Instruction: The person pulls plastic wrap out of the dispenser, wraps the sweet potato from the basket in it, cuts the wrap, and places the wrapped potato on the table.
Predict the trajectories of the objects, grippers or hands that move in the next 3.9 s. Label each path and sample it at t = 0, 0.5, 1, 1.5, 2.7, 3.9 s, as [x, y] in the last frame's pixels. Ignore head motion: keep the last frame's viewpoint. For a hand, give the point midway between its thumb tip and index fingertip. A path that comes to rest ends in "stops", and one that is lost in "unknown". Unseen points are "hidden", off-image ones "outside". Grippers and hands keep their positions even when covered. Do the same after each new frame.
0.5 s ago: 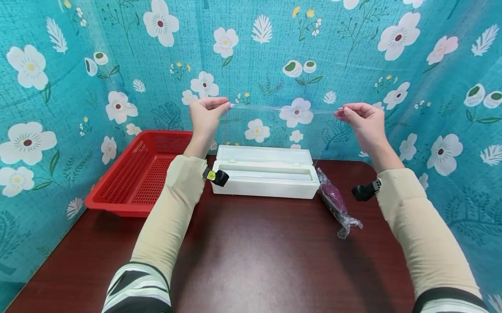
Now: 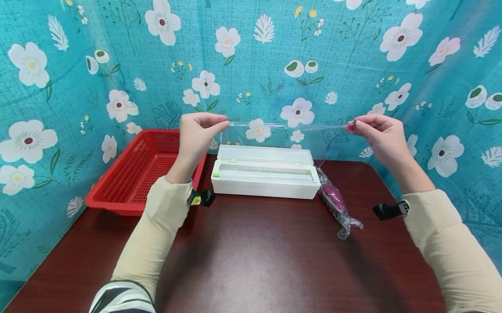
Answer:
clear plastic wrap sheet: [278, 143] [281, 164] [278, 196] [272, 223] [267, 233] [265, 236]
left hand: [231, 118] [229, 151] [223, 191] [218, 237] [228, 259] [219, 255]
right hand: [359, 122] [366, 144] [343, 184] [330, 226] [314, 251] [311, 255]

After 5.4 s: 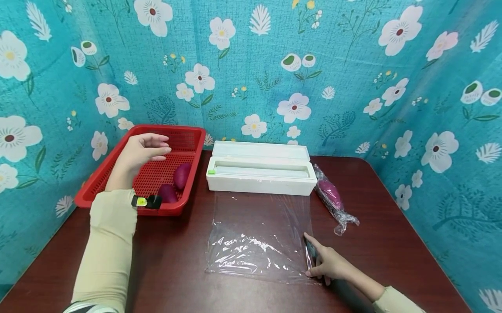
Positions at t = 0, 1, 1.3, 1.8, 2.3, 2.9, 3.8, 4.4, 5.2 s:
purple sweet potato: [182, 176] [182, 176] [182, 176] [182, 175] [182, 174] [182, 174] [180, 156] [189, 141] [236, 161]
left hand: [171, 142] [177, 157] [179, 163] [181, 166] [183, 173] [182, 173] [177, 153] [186, 138] [235, 157]

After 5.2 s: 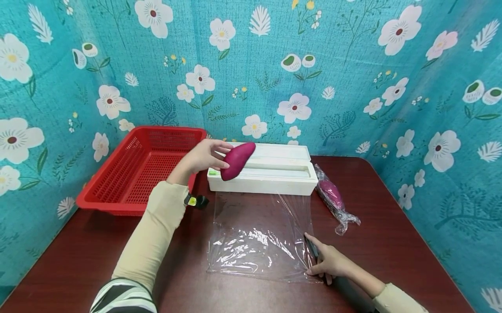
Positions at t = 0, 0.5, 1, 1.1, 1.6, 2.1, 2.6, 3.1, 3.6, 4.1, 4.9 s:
clear plastic wrap sheet: [260, 236] [261, 237] [261, 239] [261, 240] [262, 236] [262, 235] [262, 235] [262, 234] [264, 233] [265, 232] [265, 226]
purple sweet potato: [237, 161] [262, 200] [268, 224] [268, 227] stops
left hand: [236, 157] [262, 195] [266, 221] [266, 224] [265, 229] [264, 223] [244, 227] [220, 253] [215, 275] [218, 271] [220, 264]

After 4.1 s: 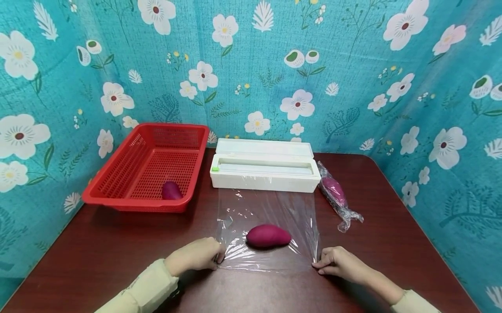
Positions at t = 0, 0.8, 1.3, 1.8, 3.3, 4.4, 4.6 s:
clear plastic wrap sheet: [267, 229] [267, 223] [268, 220] [267, 219] [266, 213] stops
left hand: [220, 267] [222, 260] [225, 250] [227, 248] [227, 220] stops
right hand: [319, 271] [322, 258] [321, 258] [322, 252] [319, 228] [312, 228] [310, 226]

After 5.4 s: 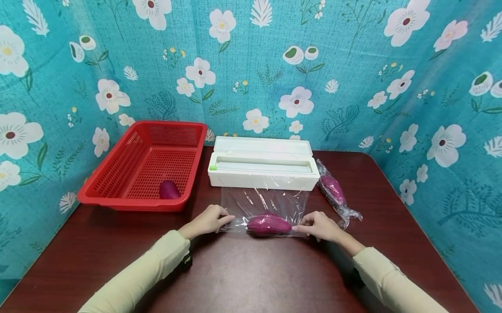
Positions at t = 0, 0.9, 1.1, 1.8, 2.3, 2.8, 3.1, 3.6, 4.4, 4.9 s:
clear plastic wrap sheet: [264, 210] [265, 208] [265, 207] [265, 205] [265, 201] [266, 198] stops
purple sweet potato: [269, 224] [269, 221] [269, 220] [269, 219] [269, 212] [269, 206] [268, 204] [269, 202] stops
left hand: [235, 223] [249, 225] [252, 230] [246, 223] [245, 212] [246, 206] [249, 205] [255, 196] stops
right hand: [302, 231] [301, 229] [300, 228] [303, 229] [304, 217] [302, 210] [298, 207] [293, 205] [291, 203] [287, 201]

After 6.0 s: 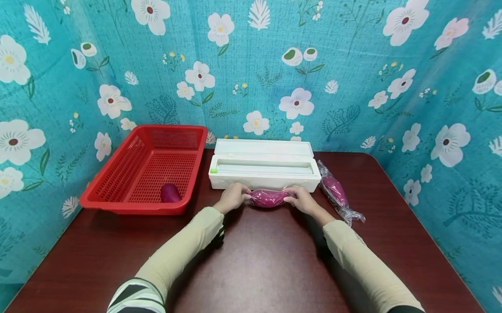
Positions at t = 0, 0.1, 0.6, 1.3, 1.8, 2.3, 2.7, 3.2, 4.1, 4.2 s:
clear plastic wrap sheet: [267, 194] [267, 194] [267, 191] [266, 191] [265, 193] [264, 193] [264, 193] [260, 195] [242, 198] [242, 198]
left hand: [256, 196] [255, 196] [255, 190] [252, 192] [229, 179] [223, 178] [222, 177] [220, 174] stops
right hand: [287, 197] [287, 197] [287, 195] [286, 191] [297, 188] [293, 183] [284, 180] [269, 180] [228, 167] [224, 167]

